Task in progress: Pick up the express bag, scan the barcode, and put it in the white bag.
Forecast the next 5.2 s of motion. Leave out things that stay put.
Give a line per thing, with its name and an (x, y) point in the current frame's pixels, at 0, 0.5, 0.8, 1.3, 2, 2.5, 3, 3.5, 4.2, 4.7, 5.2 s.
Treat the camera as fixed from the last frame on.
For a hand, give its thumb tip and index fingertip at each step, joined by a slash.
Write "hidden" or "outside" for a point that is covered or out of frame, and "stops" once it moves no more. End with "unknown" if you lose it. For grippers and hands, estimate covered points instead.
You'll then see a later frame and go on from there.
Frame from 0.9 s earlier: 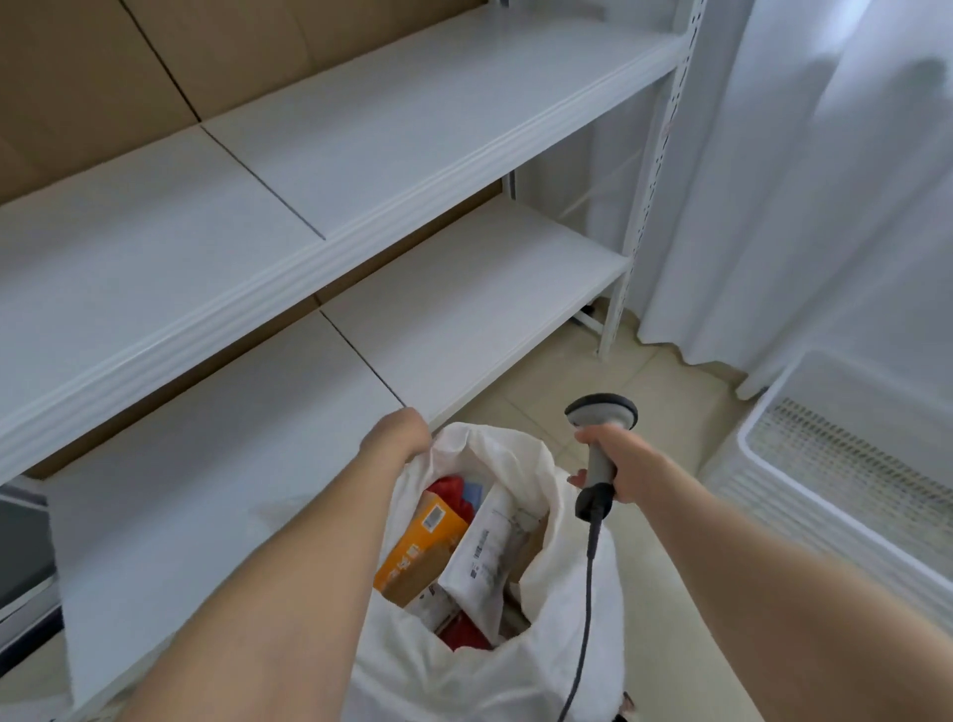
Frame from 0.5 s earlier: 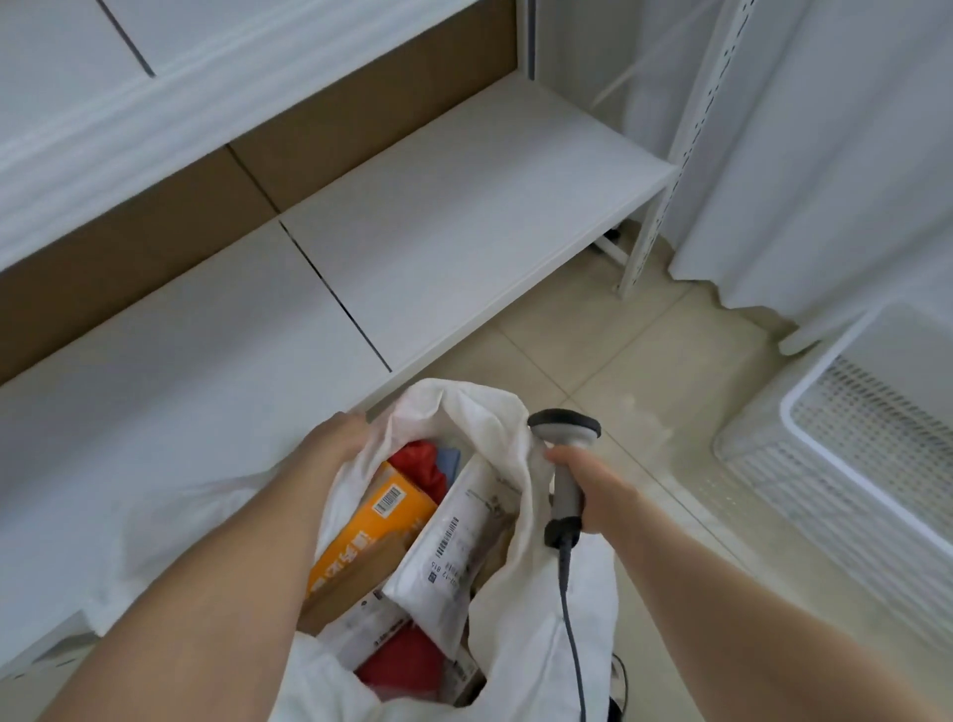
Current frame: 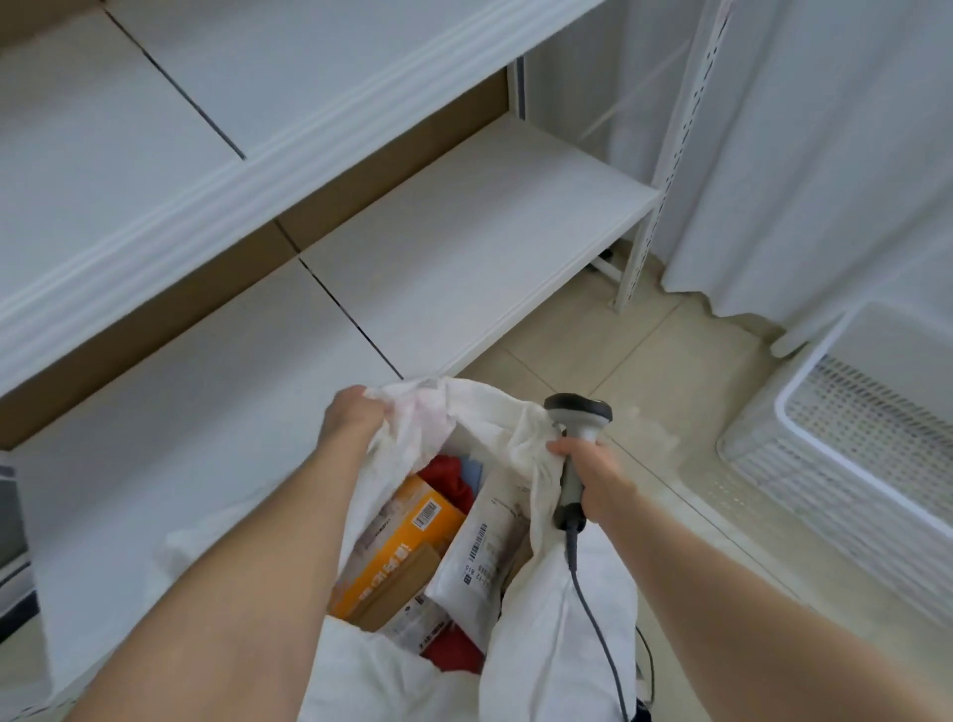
gray corded barcode scanner: (575, 447) (604, 418) (618, 500) (505, 558) (412, 549) (435, 559) (734, 622) outside (723, 109) (604, 158) (571, 192)
large white woven bag: (462, 566) (424, 602) (410, 618) (381, 620) (334, 676) (354, 689) outside (312, 451) (312, 451) hidden hidden
left hand: (385, 410)/(380, 412) (301, 421)/(266, 392) (255, 559)/(192, 514) (149, 612)/(64, 599) (63, 603)/(81, 578) (220, 557)/(122, 509) (380, 487)/(322, 426) (803, 301)/(731, 254) (670, 142)/(646, 145) (617, 177)/(606, 183) (546, 216)/(535, 219)
right hand: (541, 449)/(555, 451) (559, 429)/(574, 419) (570, 518)/(593, 508) (466, 579)/(480, 558) (364, 575)/(377, 547) (398, 590)/(409, 565) (645, 651)/(681, 672) outside (704, 112)/(703, 107) (600, 164)/(592, 164) (568, 196)/(563, 197)

